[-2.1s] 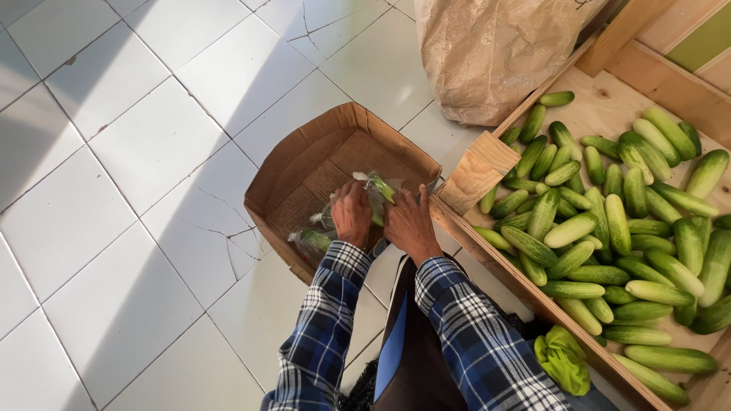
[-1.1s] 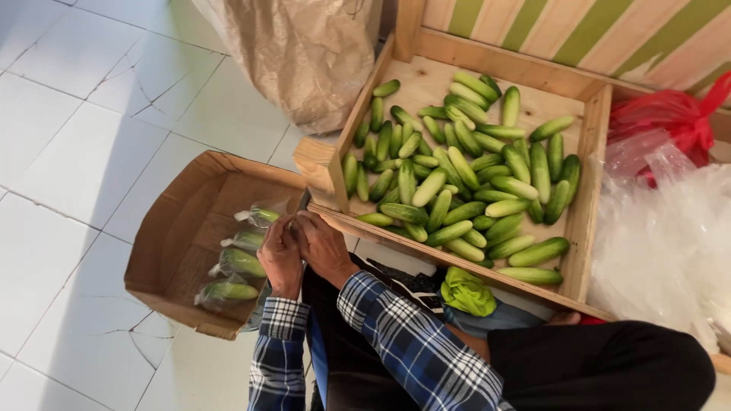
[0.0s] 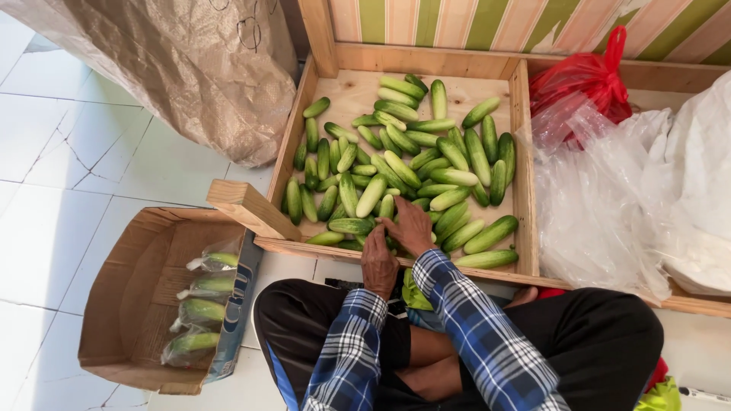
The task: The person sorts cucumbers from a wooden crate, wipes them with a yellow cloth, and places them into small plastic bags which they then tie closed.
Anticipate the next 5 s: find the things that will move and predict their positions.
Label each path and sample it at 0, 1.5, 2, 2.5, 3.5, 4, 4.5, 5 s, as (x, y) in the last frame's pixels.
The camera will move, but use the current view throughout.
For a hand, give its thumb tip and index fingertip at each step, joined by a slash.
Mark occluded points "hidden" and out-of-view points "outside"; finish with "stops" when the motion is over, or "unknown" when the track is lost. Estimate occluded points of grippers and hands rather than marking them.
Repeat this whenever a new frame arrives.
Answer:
pale green cucumber: (386, 210) (389, 244) (380, 243) (417, 248) (421, 253) (427, 252) (433, 271) (432, 271)
yellow-green cloth: (415, 291) (417, 285) (453, 258) (436, 270) (440, 290) (448, 281) (480, 258) (484, 254)
left hand: (383, 240)/(384, 224) (386, 251)/(378, 238) (367, 246)/(373, 226) (402, 259)/(409, 244) (408, 250)/(413, 236) (411, 255)/(419, 238) (419, 258)/(429, 248) (418, 257)/(422, 246)
right hand: (380, 217)/(393, 196) (399, 299)/(424, 285) (447, 271)/(447, 255) (432, 299)/(416, 280) (423, 318)/(418, 302) (432, 303)/(431, 291) (468, 278)/(455, 266) (470, 274)/(456, 260)

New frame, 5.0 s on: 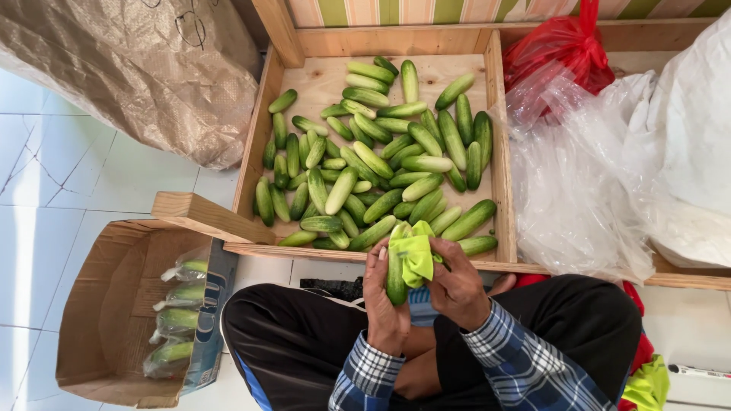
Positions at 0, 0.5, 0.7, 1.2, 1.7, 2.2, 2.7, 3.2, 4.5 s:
pale green cucumber: (397, 265) (411, 267) (408, 262) (392, 252) (391, 251) (394, 253) (426, 233) (510, 209) (488, 168)
yellow-green cloth: (416, 255) (427, 234) (435, 235) (423, 264) (409, 282) (408, 298) (422, 289) stops
left hand: (382, 251)/(388, 239) (402, 248)/(414, 247) (398, 247)/(411, 239) (380, 239)/(388, 243) (376, 241)/(386, 246) (382, 241)/(390, 244) (414, 218)/(424, 226) (506, 193)/(513, 202) (507, 165)/(487, 156)
right hand: (432, 267)/(416, 254) (438, 247)/(430, 229) (434, 243)/(430, 223) (420, 268)/(418, 249) (412, 291)/(406, 275) (408, 295)/(406, 283) (452, 243)/(453, 243) (597, 202)/(632, 185) (501, 203)/(498, 204)

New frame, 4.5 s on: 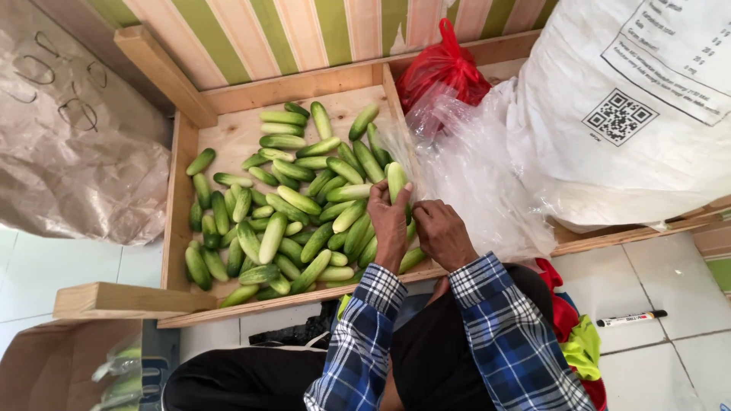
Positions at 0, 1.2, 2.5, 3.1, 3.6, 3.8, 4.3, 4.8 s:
pale green cucumber: (397, 190) (341, 247) (381, 242) (392, 238) (383, 248) (379, 251) (373, 249) (367, 263)
small clear plastic bag: (405, 160) (369, 223) (348, 231) (326, 250) (326, 255) (323, 265) (341, 276) (344, 278)
left hand: (412, 184)/(395, 178) (341, 242)/(340, 230) (338, 234)/(322, 223) (348, 254)/(349, 252) (337, 278)/(331, 271) (327, 286)/(325, 268) (323, 281)/(329, 264) (331, 270)/(331, 266)
right hand: (418, 218)/(416, 219) (391, 222)/(393, 222) (379, 258)/(370, 241) (371, 258)/(377, 241) (358, 267)/(365, 255) (358, 266)/(367, 252) (362, 260)/(368, 247) (378, 272)/(368, 247)

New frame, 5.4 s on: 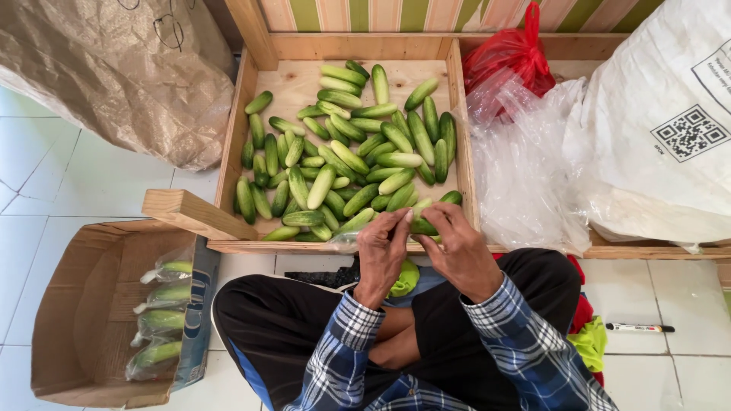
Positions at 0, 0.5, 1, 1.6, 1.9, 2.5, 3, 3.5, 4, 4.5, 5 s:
pale green cucumber: (420, 225) (404, 222) (400, 224) (400, 224) (400, 224) (403, 220) (407, 230) (413, 219) (408, 223) (410, 237) (415, 238)
small clear plastic bag: (371, 234) (404, 220) (401, 222) (405, 219) (404, 221) (408, 216) (410, 224) (414, 214) (408, 216) (411, 230) (418, 216)
left hand: (411, 213)/(415, 208) (396, 203)/(401, 203) (396, 217)/(391, 206) (396, 214)/(395, 210) (396, 209)/(392, 205) (395, 203)/(394, 202) (403, 211)/(399, 207) (409, 202)/(408, 200) (408, 194)/(409, 195) (416, 211)/(404, 186) (418, 213)/(420, 206)
right hand: (413, 235)/(418, 214) (417, 230)/(421, 226) (422, 218)/(423, 217) (426, 211)/(427, 205) (429, 204)/(430, 198) (432, 206)/(437, 201) (431, 206)/(438, 203) (425, 197)/(431, 195) (415, 211)/(413, 206) (419, 209)/(427, 202) (426, 214)/(423, 207)

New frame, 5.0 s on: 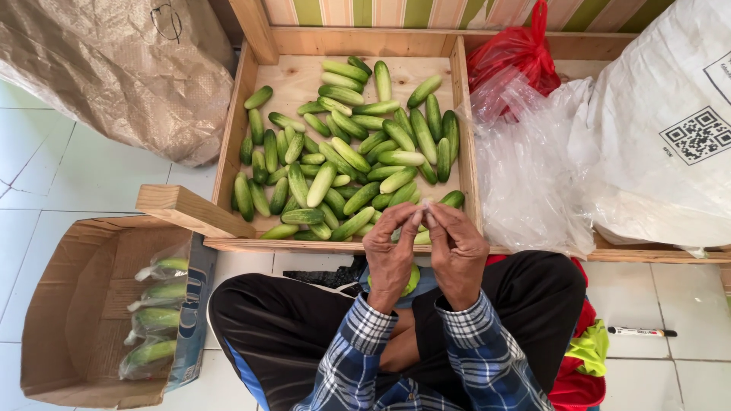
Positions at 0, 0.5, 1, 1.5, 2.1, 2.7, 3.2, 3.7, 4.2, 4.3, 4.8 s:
pale green cucumber: (418, 238) (423, 240) hidden hidden hidden hidden (412, 216) (405, 225) (399, 233) stops
small clear plastic bag: (421, 215) (427, 230) (430, 218) (418, 234) (421, 224) (426, 223) (413, 213) (405, 229) (396, 237) (395, 237) (407, 227)
left hand: (422, 212)/(424, 205) (425, 225)/(431, 208) (425, 219)/(427, 206) (423, 233)/(426, 233) (416, 222)/(417, 231) (429, 222)/(431, 229) (395, 201)/(402, 193) (400, 227)/(408, 238) (395, 256)/(392, 261) (391, 256)/(384, 261) (390, 228)/(404, 214)
right hand: (429, 213)/(427, 206) (438, 210)/(442, 204) (429, 218)/(435, 211) (423, 223)/(424, 213) (422, 230)/(418, 212) (432, 221)/(434, 215) (431, 191)/(432, 188) (411, 259)/(411, 254) (398, 277)/(396, 275) (396, 275)/(394, 273) (404, 228)/(401, 229)

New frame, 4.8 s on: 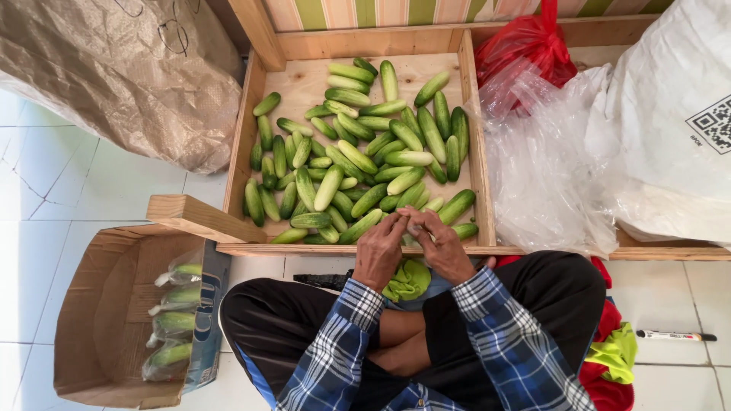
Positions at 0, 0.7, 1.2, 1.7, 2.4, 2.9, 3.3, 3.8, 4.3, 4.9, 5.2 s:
pale green cucumber: (404, 235) (402, 240) (411, 243) (407, 246) (413, 245) (409, 242) (409, 241) (408, 240) (394, 237) (387, 234) (370, 240)
small clear plastic bag: (411, 226) (399, 232) (408, 237) (403, 238) (409, 237) (405, 232) (405, 229) (403, 234) (392, 231) (382, 230) (365, 238)
left hand: (395, 228)/(409, 213) (393, 221)/(396, 213) (402, 232)/(404, 227) (398, 229)/(397, 222) (405, 233)/(405, 224) (399, 227)/(396, 223) (404, 229)/(400, 221) (393, 223)/(395, 225) (376, 220)/(378, 222) (356, 221)/(360, 223) (325, 228)/(329, 228)
right hand: (407, 227)/(405, 228) (406, 219)/(402, 218) (405, 222)/(410, 219) (399, 237)/(399, 226) (411, 236)/(408, 234) (410, 231)/(403, 225) (409, 229)/(402, 222) (405, 226)/(404, 219) (385, 242)/(388, 219) (381, 249)/(386, 216) (378, 252)/(379, 229)

